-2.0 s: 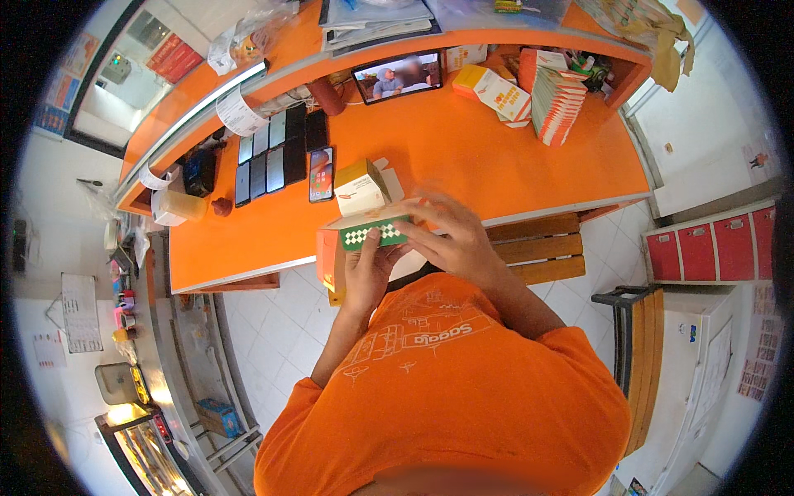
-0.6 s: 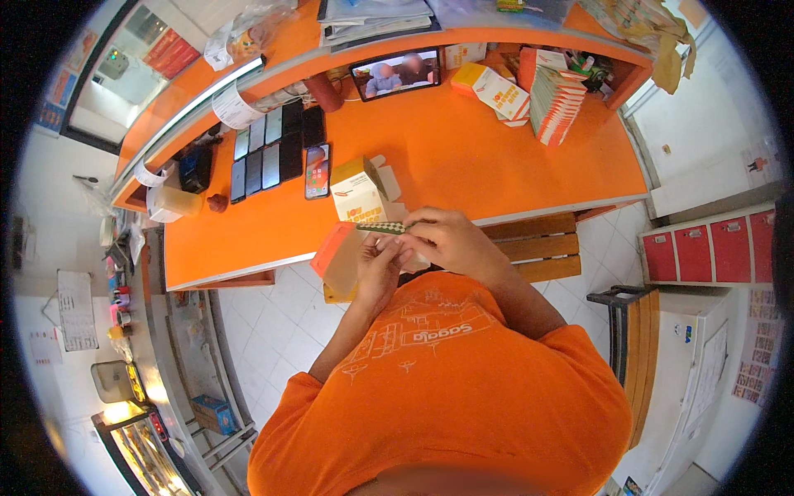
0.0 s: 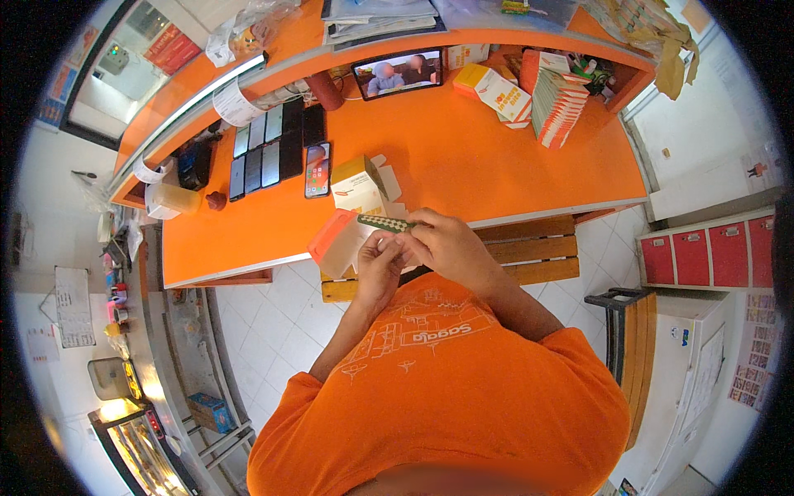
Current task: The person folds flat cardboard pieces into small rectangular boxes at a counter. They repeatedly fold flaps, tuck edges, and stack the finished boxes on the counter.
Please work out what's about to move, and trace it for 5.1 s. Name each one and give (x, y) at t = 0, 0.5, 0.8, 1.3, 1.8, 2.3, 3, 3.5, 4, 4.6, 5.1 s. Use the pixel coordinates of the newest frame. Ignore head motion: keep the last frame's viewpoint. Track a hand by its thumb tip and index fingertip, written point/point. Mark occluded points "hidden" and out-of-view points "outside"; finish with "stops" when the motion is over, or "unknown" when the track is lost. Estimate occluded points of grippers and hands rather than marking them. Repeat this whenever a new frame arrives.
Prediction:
yellow and white folded carton: (362, 238) (359, 224) (369, 225) (401, 254) (410, 254) (395, 226) (373, 211) (371, 221) (371, 228) (371, 232) (379, 223)
yellow and white folded carton: (494, 92) (494, 92) (494, 92) (494, 92) (494, 92) (494, 92) (494, 92) (494, 92) (485, 83) (499, 89) (384, 144)
left hand: (395, 241)/(393, 235) (386, 235)/(384, 219) (399, 232)/(406, 219) (408, 251)/(396, 234) (391, 262)/(378, 263) (329, 214)/(337, 199) (400, 267)/(386, 243) (372, 255)/(346, 241) (377, 259)/(358, 242) (376, 263)/(354, 247) (401, 251)/(372, 241)
right hand: (409, 242)/(412, 233) (402, 241)/(399, 226) (411, 224)/(415, 215) (398, 240)/(445, 245) (432, 235)/(431, 237) (445, 181)/(428, 187) (379, 267)/(375, 252) (384, 275)/(378, 259) (494, 115)/(503, 73) (487, 117)/(513, 100) (400, 211)/(409, 172)

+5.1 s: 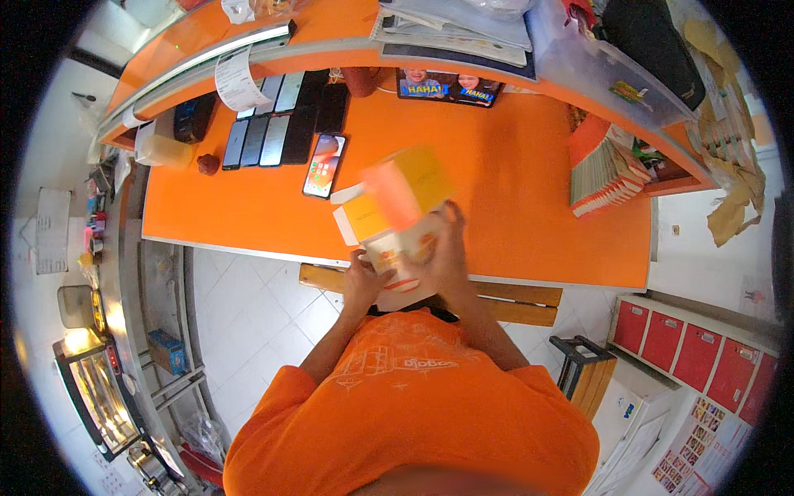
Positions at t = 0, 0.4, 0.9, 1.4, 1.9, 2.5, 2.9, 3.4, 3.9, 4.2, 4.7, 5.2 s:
yellow and white folded carton: (412, 205) (382, 229) (386, 233) (386, 234) (387, 235) (388, 241) (386, 240) hidden hidden hidden hidden hidden
yellow and white folded carton: hidden hidden hidden hidden (529, 168) (461, 205) (471, 201) (387, 217) (381, 209) (385, 215) (375, 250) (382, 265)
left hand: (391, 275)/(365, 255) (374, 266)/(377, 260) (385, 255)/(374, 265) (384, 255)/(374, 266) (384, 253)/(373, 262) (385, 246)/(373, 251) (386, 244)/(374, 250) (375, 244)/(372, 242) (382, 237)/(380, 238) (395, 258)/(390, 238) (334, 256)/(339, 225) (365, 284)/(337, 227)
right hand: (403, 249)/(426, 213) (386, 268)/(389, 240) (523, 88)/(533, 84) (524, 84)/(536, 80) (537, 205)/(544, 198) (466, 243)/(475, 218) (464, 228)/(479, 201) (380, 249)/(385, 219) (385, 230)/(408, 204) (399, 242)/(420, 226) (395, 271)/(412, 256) (406, 284)/(409, 262)

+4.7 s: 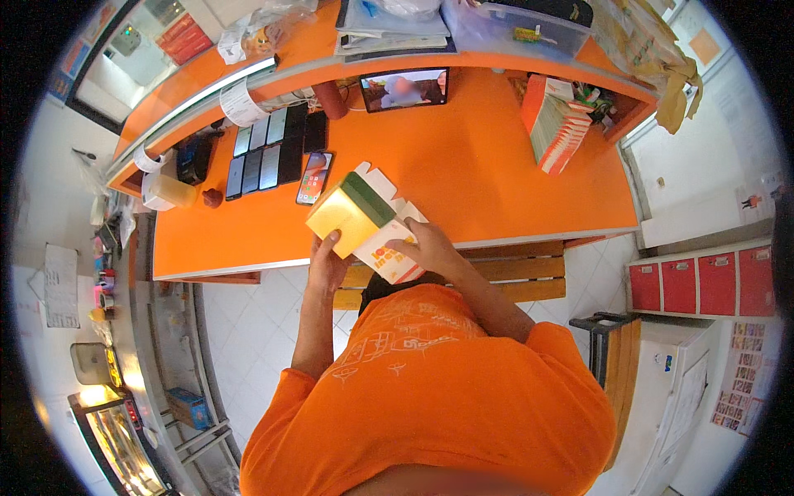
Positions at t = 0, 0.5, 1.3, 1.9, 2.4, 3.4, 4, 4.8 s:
yellow and white folded carton: (368, 228) (376, 237) (385, 239) (487, 187) (344, 233) (442, 202) (509, 172) (547, 134)
stack of nested folded cartons: (555, 124) (555, 124) (555, 124) (555, 124) (553, 115) (506, 171) (502, 180) (539, 142)
left hand: (332, 234)/(334, 214) (362, 248)/(331, 206) (371, 262)/(335, 212) (381, 249)/(371, 222) (358, 249)/(354, 237) (442, 224)/(425, 193) (508, 186)/(500, 183) (376, 286)/(370, 288)
right hand: (390, 245)/(403, 233) (402, 255)/(402, 238) (440, 247)/(444, 238) (507, 206)/(506, 203) (512, 129)/(531, 113) (486, 211)/(512, 201) (497, 233)/(508, 219) (525, 146)/(553, 120)

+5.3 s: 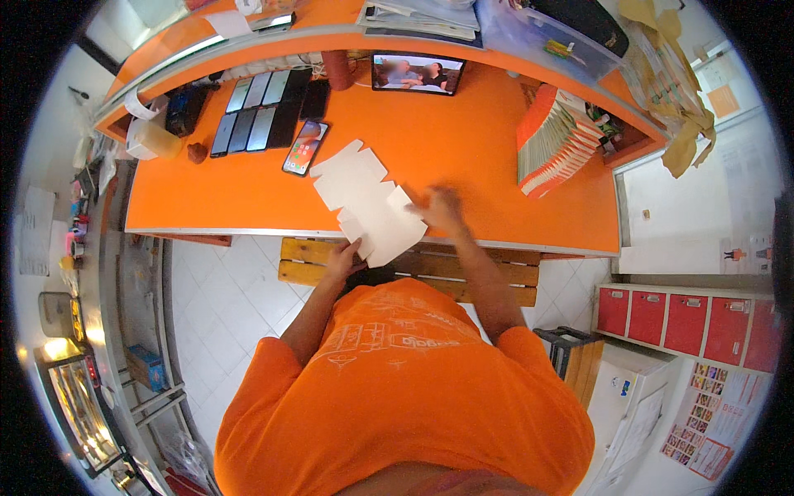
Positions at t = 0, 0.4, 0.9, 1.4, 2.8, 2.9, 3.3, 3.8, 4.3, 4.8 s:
flat white cardboard blank: (370, 203) (340, 197) (368, 218) (389, 232) (409, 218) (418, 216) (425, 224) (410, 263) (409, 237) (429, 235)
left hand: (357, 238)/(361, 241) (356, 238)/(354, 229) (339, 235)/(348, 227) (357, 236)/(362, 220) (373, 216)/(371, 209) (386, 216)/(383, 206) (409, 258)/(402, 228) (362, 213)/(401, 212) (320, 223)/(341, 212) (380, 227)/(383, 218)
right hand: (410, 208)/(423, 198) (374, 246)/(377, 241) (398, 249)/(394, 222) (407, 233)/(408, 220) (453, 226)/(429, 225) (450, 228)/(445, 222) (455, 232)/(452, 224) (443, 217)/(446, 203) (444, 208)/(453, 198) (436, 223)/(436, 220)

